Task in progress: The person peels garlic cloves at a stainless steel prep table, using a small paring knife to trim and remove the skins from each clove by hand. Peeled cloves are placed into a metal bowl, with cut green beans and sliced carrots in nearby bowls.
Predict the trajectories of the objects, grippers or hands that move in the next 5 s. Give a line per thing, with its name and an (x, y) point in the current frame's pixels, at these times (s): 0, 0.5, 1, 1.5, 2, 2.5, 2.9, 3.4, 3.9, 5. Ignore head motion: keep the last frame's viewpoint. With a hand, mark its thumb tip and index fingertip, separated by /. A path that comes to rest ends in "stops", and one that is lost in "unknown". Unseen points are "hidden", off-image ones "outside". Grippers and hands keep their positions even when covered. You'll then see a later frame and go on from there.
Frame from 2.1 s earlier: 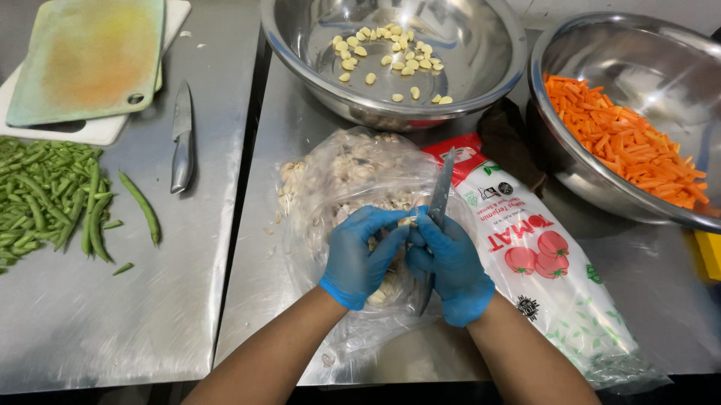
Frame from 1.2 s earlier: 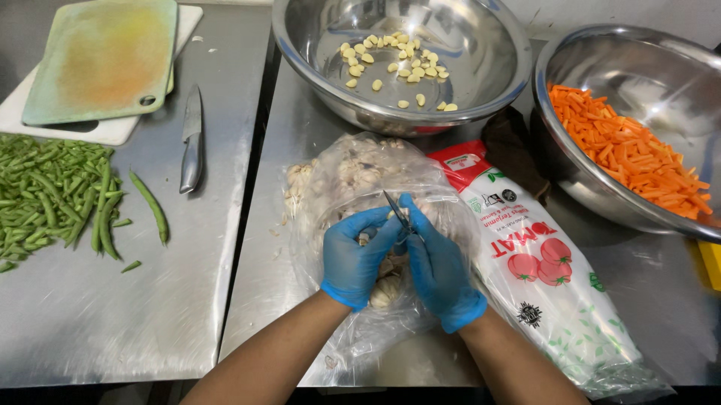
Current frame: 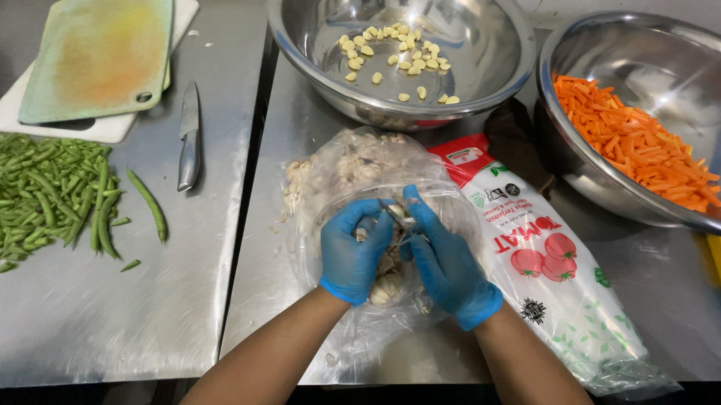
paring knife: (403, 226) (386, 243) (426, 228) (403, 225) (404, 225) (408, 224) (422, 228) (428, 204) (458, 206) (469, 170)
garlic clove: (394, 210) (370, 241) (398, 216) (393, 204) (392, 205) (396, 206) (407, 210) (407, 193) (438, 178) (432, 170)
left hand: (391, 222)/(392, 208) (365, 256)/(359, 233) (397, 224)/(402, 209) (392, 221)/(396, 186) (388, 217)/(396, 183) (397, 217)/(398, 185) (410, 221)/(412, 189) (411, 196)/(410, 171) (409, 262)/(422, 244) (442, 168)/(447, 160)
right hand: (418, 241)/(415, 196) (394, 268)/(387, 229) (438, 242)/(439, 196) (417, 246)/(405, 210) (413, 243)/(404, 203) (417, 242)/(407, 205) (432, 241)/(417, 209) (440, 219)/(424, 195) (464, 208)/(453, 182) (484, 185)/(491, 131)

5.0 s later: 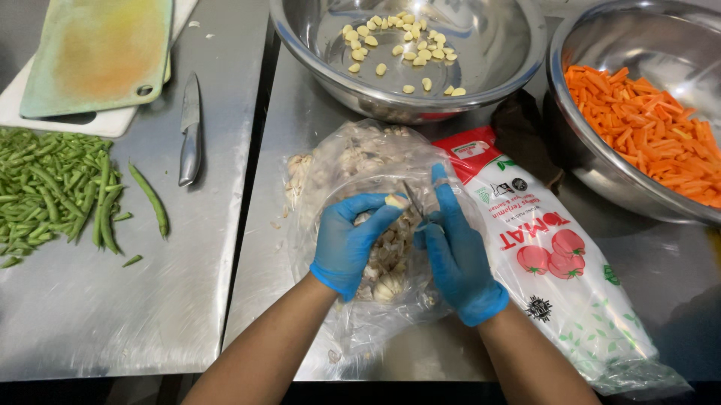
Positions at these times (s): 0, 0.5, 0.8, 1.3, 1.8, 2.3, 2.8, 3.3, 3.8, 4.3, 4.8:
paring knife: (420, 213) (425, 206) (434, 199) (441, 206) (468, 187) (453, 195) (414, 178) (436, 183) (460, 196) (513, 238) (566, 281)
garlic clove: (395, 202) (412, 199) (417, 195) (429, 198) (446, 189) (430, 184) (399, 170) (406, 173) (407, 154) hidden hidden
left hand: (395, 211)/(402, 202) (412, 209)/(421, 201) (420, 203)/(424, 192) (430, 208)/(435, 193) (449, 193)/(460, 182) (434, 188)/(446, 184) (400, 168)/(411, 155) (420, 173)/(426, 151) (426, 150)/(452, 151) outside outside
right hand: (433, 227)/(441, 177) (434, 223)/(425, 183) (443, 217)/(428, 186) (452, 223)/(445, 181) (476, 197)/(460, 176) (464, 213)/(464, 168) (426, 198)/(419, 167) (450, 198)/(436, 172) (462, 205)/(460, 212) (523, 284)/(529, 276) (549, 283)/(555, 284)

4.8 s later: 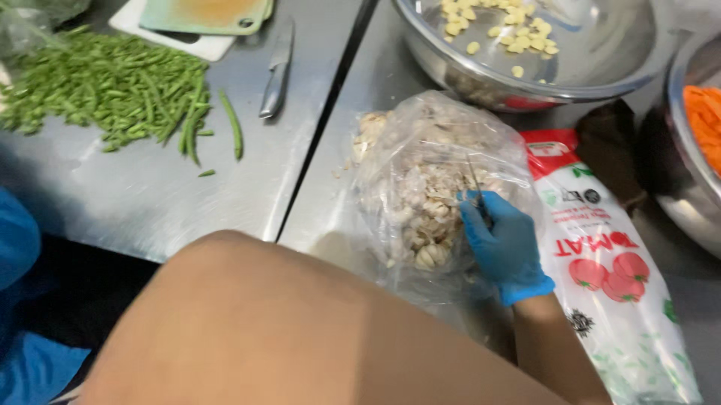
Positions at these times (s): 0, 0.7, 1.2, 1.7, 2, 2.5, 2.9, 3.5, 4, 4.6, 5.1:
paring knife: (478, 194) (454, 221) (424, 216) (432, 213) (448, 208) (445, 207) (467, 207) (449, 204) (408, 201) (415, 212) (432, 204)
garlic clove: hidden hidden (406, 197) (410, 205) (418, 201) (419, 206) (414, 216) (406, 194) (408, 189) (418, 205) (418, 202)
left hand: outside (405, 216)/(424, 212) (396, 207)/(409, 201) (401, 214)/(419, 196) (410, 208)/(427, 189) (410, 212)/(416, 200) (406, 215)/(411, 206) (401, 195)/(404, 195) (399, 190)/(402, 191) (403, 208)/(413, 214) (412, 208)/(407, 211)
right hand: (455, 191)/(467, 199) (453, 231)/(452, 218) (408, 218)/(416, 198) (415, 214)/(414, 202) (426, 206)/(427, 190) (422, 215)/(424, 204) (447, 202)/(440, 194) (423, 206)/(421, 196) (411, 212)/(420, 177) (420, 221)/(428, 190) (441, 207)/(422, 198)

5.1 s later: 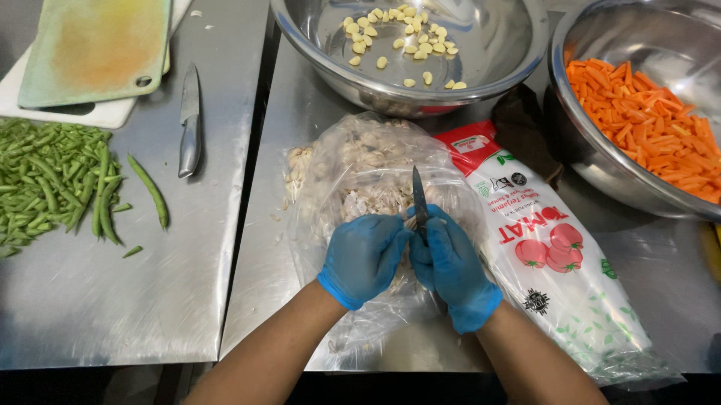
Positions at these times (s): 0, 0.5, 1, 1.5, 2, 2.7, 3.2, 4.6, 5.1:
paring knife: (421, 220) (412, 229) (411, 236) (412, 238) (432, 217) (469, 218) (468, 221) (483, 225) (458, 238)
garlic clove: (409, 225) (410, 221) (415, 231) hidden hidden (418, 235) (439, 225) (410, 227) hidden
left hand: (404, 234)/(398, 237) (402, 231)/(410, 241) (403, 243)/(420, 242) (411, 246)/(417, 241) (427, 241)/(426, 237) (438, 229)/(437, 227) (434, 229)/(447, 217) (418, 224)/(424, 202) (432, 225)/(438, 215)
right hand: (432, 223)/(407, 216) (419, 239)/(413, 207) (420, 242)/(416, 213) (419, 238)/(416, 213) (441, 222)/(428, 217) (477, 221)/(452, 217) (479, 225)/(455, 221) (487, 235)/(474, 216) (466, 247)/(459, 204)

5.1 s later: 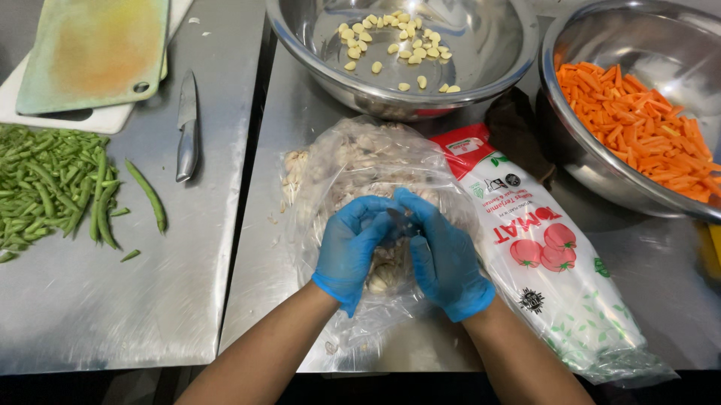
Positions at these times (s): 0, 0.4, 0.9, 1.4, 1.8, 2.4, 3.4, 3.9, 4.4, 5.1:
paring knife: (407, 227) (387, 220) (382, 223) (421, 227) (433, 231) hidden (506, 278) (520, 266) (525, 272) (511, 270)
left hand: (387, 216)/(394, 206) (372, 214)/(373, 204) (363, 214)/(369, 203) (414, 231)/(417, 220) (430, 241)/(435, 230) (435, 255)/(437, 239) (516, 278)/(510, 276) (523, 274)/(510, 273) (523, 275)/(522, 265) (516, 264)/(520, 260)
right hand: (414, 237)/(409, 193) (396, 230)/(392, 191) (385, 231)/(387, 193) (428, 232)/(426, 208) (442, 237)/(443, 217) (446, 241)/(443, 225) (508, 287)/(506, 272) (521, 271)/(514, 266) (531, 265)/(522, 276) (518, 273)/(513, 251)

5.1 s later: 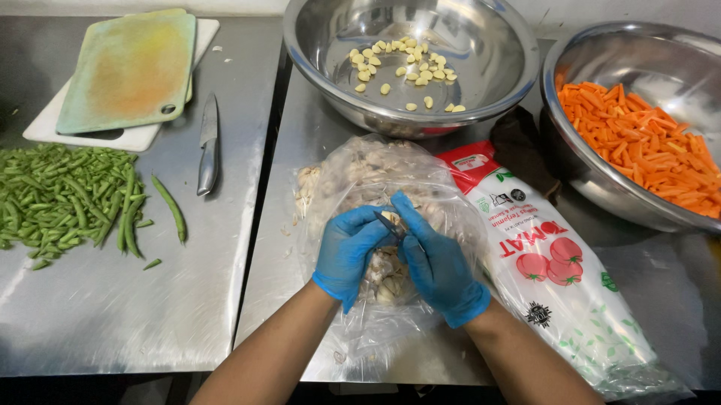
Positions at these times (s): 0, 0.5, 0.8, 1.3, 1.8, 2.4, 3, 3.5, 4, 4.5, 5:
paring knife: (398, 232) (400, 219) (398, 218) (405, 216) (397, 229) (399, 228) (403, 253) (396, 245) (413, 248) (401, 243) (426, 219)
garlic clove: (390, 217) (386, 215) (382, 213) (375, 206) (383, 212) (400, 216) (408, 237) (405, 232) (413, 234) (408, 230) (403, 226)
left hand: (396, 210)/(405, 204) (393, 203)/(396, 187) (394, 206)/(397, 187) (382, 196)/(379, 188) (387, 201)/(399, 194) (400, 213)/(409, 187) (406, 250)/(416, 220) (400, 256)/(408, 218) (406, 247)/(417, 222) (418, 257)/(420, 231) (411, 229)/(416, 200)
right hand: (409, 237)/(403, 197) (406, 228)/(402, 197) (406, 228)/(400, 198) (412, 224)/(415, 186) (409, 234)/(412, 195) (409, 235)/(408, 193) (417, 255)/(414, 205) (410, 251)/(408, 202) (416, 251)/(409, 209) (416, 242)/(414, 221) (432, 222)/(434, 185)

